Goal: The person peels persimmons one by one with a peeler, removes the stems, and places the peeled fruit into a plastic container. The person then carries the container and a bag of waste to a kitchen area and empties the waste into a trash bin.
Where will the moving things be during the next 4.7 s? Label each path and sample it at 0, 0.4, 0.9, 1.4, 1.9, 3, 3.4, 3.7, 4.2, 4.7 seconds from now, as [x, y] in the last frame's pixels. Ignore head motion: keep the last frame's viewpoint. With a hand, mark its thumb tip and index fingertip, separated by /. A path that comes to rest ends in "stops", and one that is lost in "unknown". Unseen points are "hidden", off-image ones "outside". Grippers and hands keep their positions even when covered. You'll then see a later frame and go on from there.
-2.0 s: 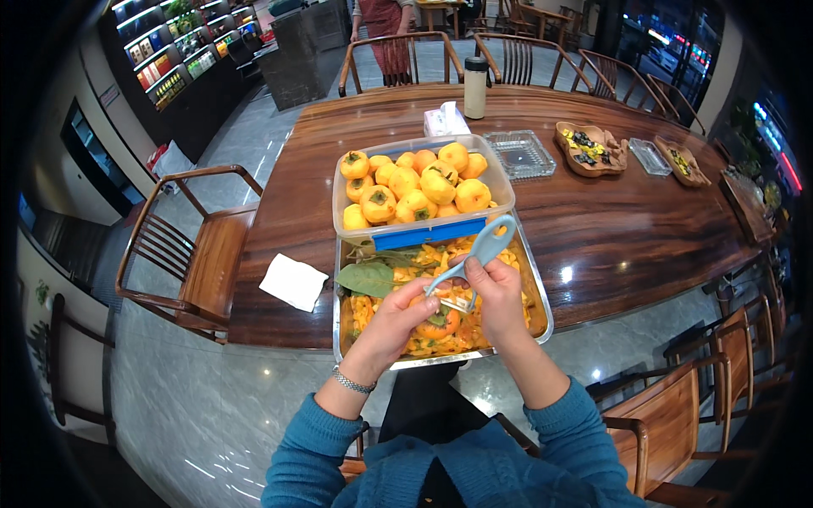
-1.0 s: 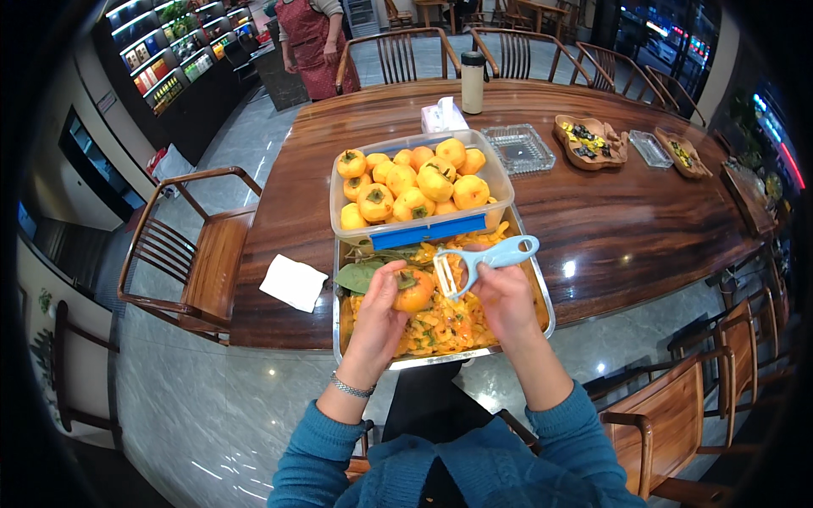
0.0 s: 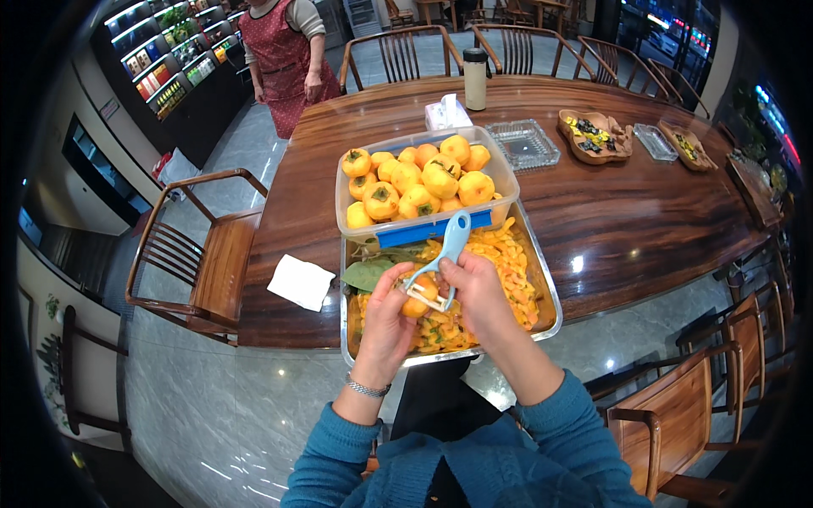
light blue peeler: [446, 258] [465, 239] [470, 240] [472, 237] [448, 238] [468, 240] [454, 245] [447, 245] [468, 244] [466, 241]
left hand: [406, 283]/[412, 266] [385, 276]/[399, 273] [383, 271]/[400, 271] [391, 270]/[407, 262] [413, 285]/[420, 269] [395, 274]/[410, 265] [396, 274]/[412, 270] [401, 280]/[411, 270] [389, 278]/[406, 267] [397, 274]/[413, 263]
right hand: [440, 261]/[437, 267] [462, 237]/[452, 237] [460, 242]/[450, 236] [465, 238]/[456, 232] [443, 239]/[431, 240] [459, 240]/[445, 234] [447, 247]/[434, 244] [442, 251]/[434, 246] [457, 246]/[446, 239] [465, 240]/[451, 233]

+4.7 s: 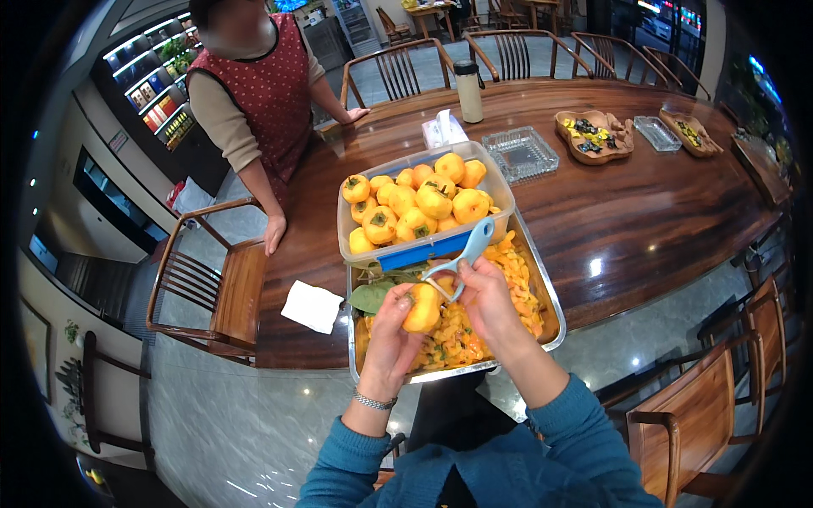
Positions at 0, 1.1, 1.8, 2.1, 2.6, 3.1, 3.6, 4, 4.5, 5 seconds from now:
light blue peeler: [464, 259] [456, 264] [467, 264] [453, 268] [440, 271] [463, 261] [474, 265] [475, 262] [475, 259] [467, 258]
right hand: [462, 258]/[448, 253] [453, 265]/[439, 263] [458, 265]/[447, 259] [453, 268]/[440, 265] [434, 282]/[426, 277] [460, 265]/[444, 260] [466, 265]/[454, 262] [466, 261]/[456, 257] [469, 259]/[449, 264] [459, 264]/[446, 261]

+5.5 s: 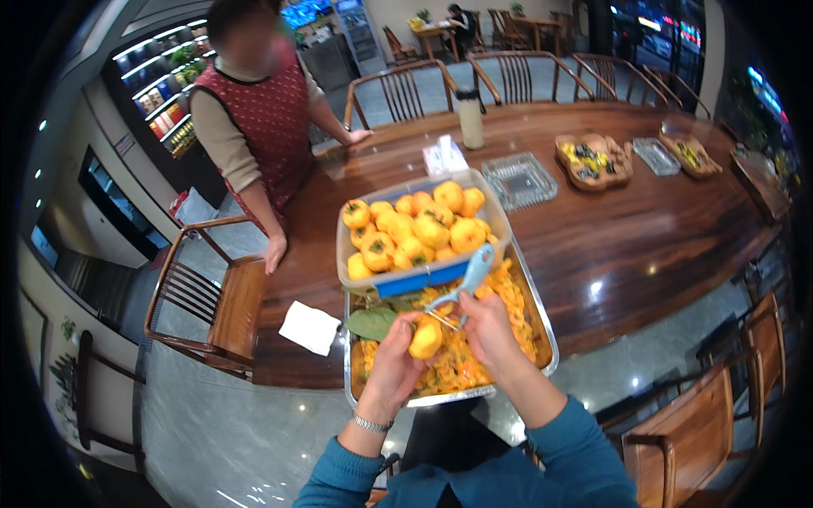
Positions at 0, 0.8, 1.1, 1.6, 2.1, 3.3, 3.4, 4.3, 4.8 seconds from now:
light blue peeler: [465, 287] [444, 297] [461, 294] [464, 299] [454, 297] [465, 297] [464, 298] [453, 293] [456, 298]
persimmon: [424, 337] [427, 349] [418, 338] [419, 332] [425, 347] [409, 342] [404, 334] [418, 334] [414, 339]
left hand: [398, 321]/[421, 315] [419, 351]/[426, 316] [407, 344]/[418, 318] [415, 330]/[414, 308] [438, 365]/[424, 324] [389, 334]/[416, 321] [382, 324]/[416, 319] [393, 323]/[418, 315] [415, 349]/[410, 313]
right hand: [460, 289]/[447, 289] [442, 304]/[433, 298] [458, 298]/[444, 295] [458, 303]/[452, 290] [451, 302]/[440, 302] [458, 296]/[445, 297] [459, 298]/[447, 296] [450, 294]/[441, 287] [449, 306]/[441, 299]

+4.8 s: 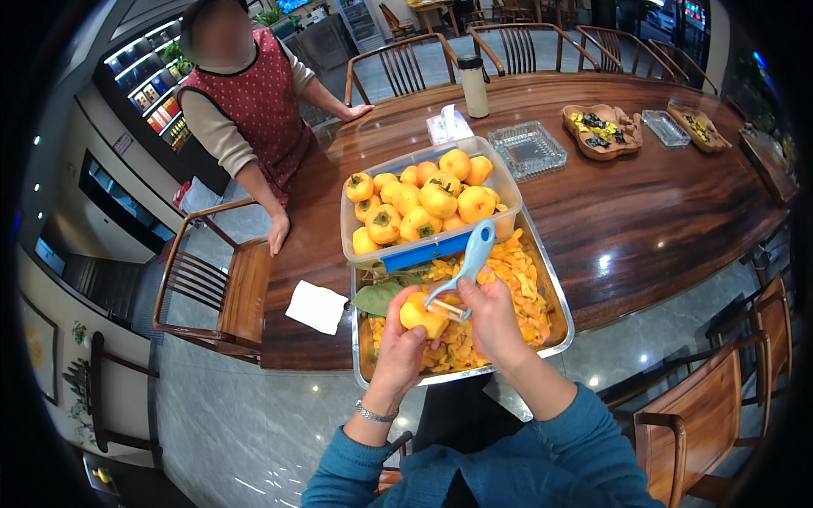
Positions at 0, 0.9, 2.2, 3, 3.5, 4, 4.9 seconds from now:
light blue peeler: [466, 271] [445, 271] [458, 274] [447, 271] [451, 262] [472, 273] [455, 278]
left hand: [424, 325]/[419, 288] [445, 327]/[427, 286] [436, 332]/[412, 299] [437, 339]/[424, 297] [417, 329]/[421, 297] [417, 308]/[409, 274] [409, 318]/[417, 285]
right hand: [459, 278]/[450, 271] [445, 280]/[434, 273] [457, 272]/[439, 279] [444, 281]/[438, 273] [454, 267]/[446, 262] [469, 276]/[452, 275] [448, 287]/[439, 276]

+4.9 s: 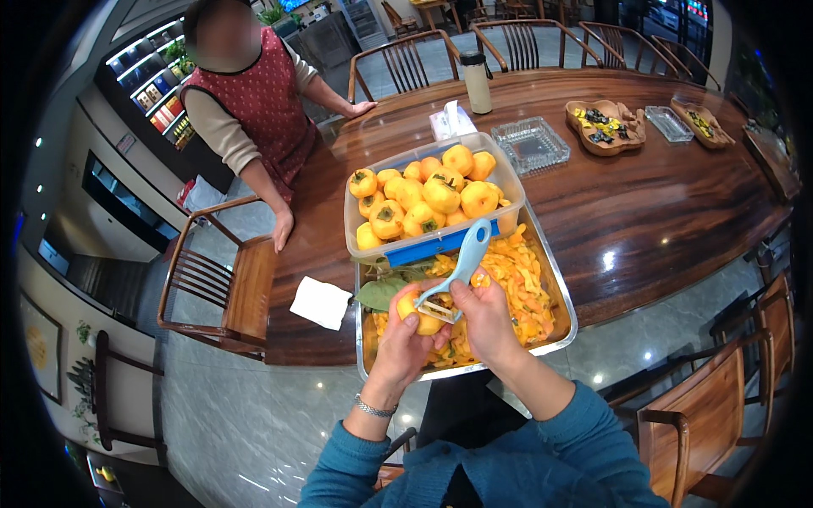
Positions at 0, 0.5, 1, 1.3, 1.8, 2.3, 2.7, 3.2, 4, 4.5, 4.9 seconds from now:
light blue peeler: [459, 273] [462, 270] [478, 264] [460, 270] [458, 274] [455, 274] [445, 282] [477, 268] [461, 281] [473, 263] [456, 276]
left hand: [412, 312]/[421, 280] [414, 299]/[427, 282] [418, 309]/[417, 278] [430, 313]/[418, 277] [397, 301]/[439, 293] [435, 320]/[418, 288] [424, 306]/[426, 289] [437, 317]/[421, 281] [407, 302]/[432, 287] [422, 321]/[425, 287] [437, 319]/[413, 277]
right hand: [451, 281]/[443, 271] [453, 278]/[449, 267] [469, 270]/[458, 257] [452, 281]/[440, 273] [448, 287]/[441, 273] [449, 288]/[441, 277] [442, 293]/[438, 282] [472, 270]/[460, 260] [450, 293]/[439, 282] [468, 267]/[458, 256] [448, 286]/[440, 274]

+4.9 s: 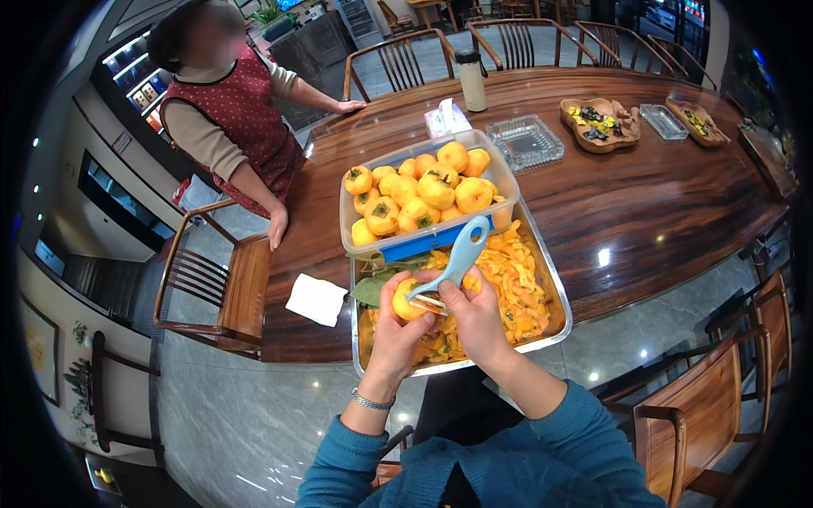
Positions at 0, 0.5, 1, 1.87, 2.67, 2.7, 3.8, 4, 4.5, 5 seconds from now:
light blue peeler: [451, 271] [448, 284] [481, 257] [472, 272] [487, 226] [487, 227] [490, 226] [473, 238] [478, 254] [455, 238]
persimmon: [413, 300] [417, 312] [413, 307] [400, 313] [384, 218] stops
white paper napkin: [316, 298] [316, 298] [316, 298] [316, 298] [316, 298] [316, 298] [316, 298] [316, 298] [315, 298] [368, 332]
left hand: [432, 314]/[408, 272] [402, 313]/[430, 289] [407, 319]/[415, 282] [417, 348]/[390, 286] [378, 230]/[376, 199] [386, 238]/[385, 209] [443, 262]/[437, 251] [445, 274]/[440, 265] [334, 312]/[309, 298] [379, 362]/[379, 349]
right hand: [443, 280]/[435, 269] [438, 299]/[425, 289] [470, 265]/[461, 253] [464, 278]/[460, 270] [492, 225]/[473, 232] [491, 227]/[473, 235] [483, 234]/[477, 235] [468, 247]/[462, 247] [476, 266]/[469, 265] [458, 247]/[450, 252]

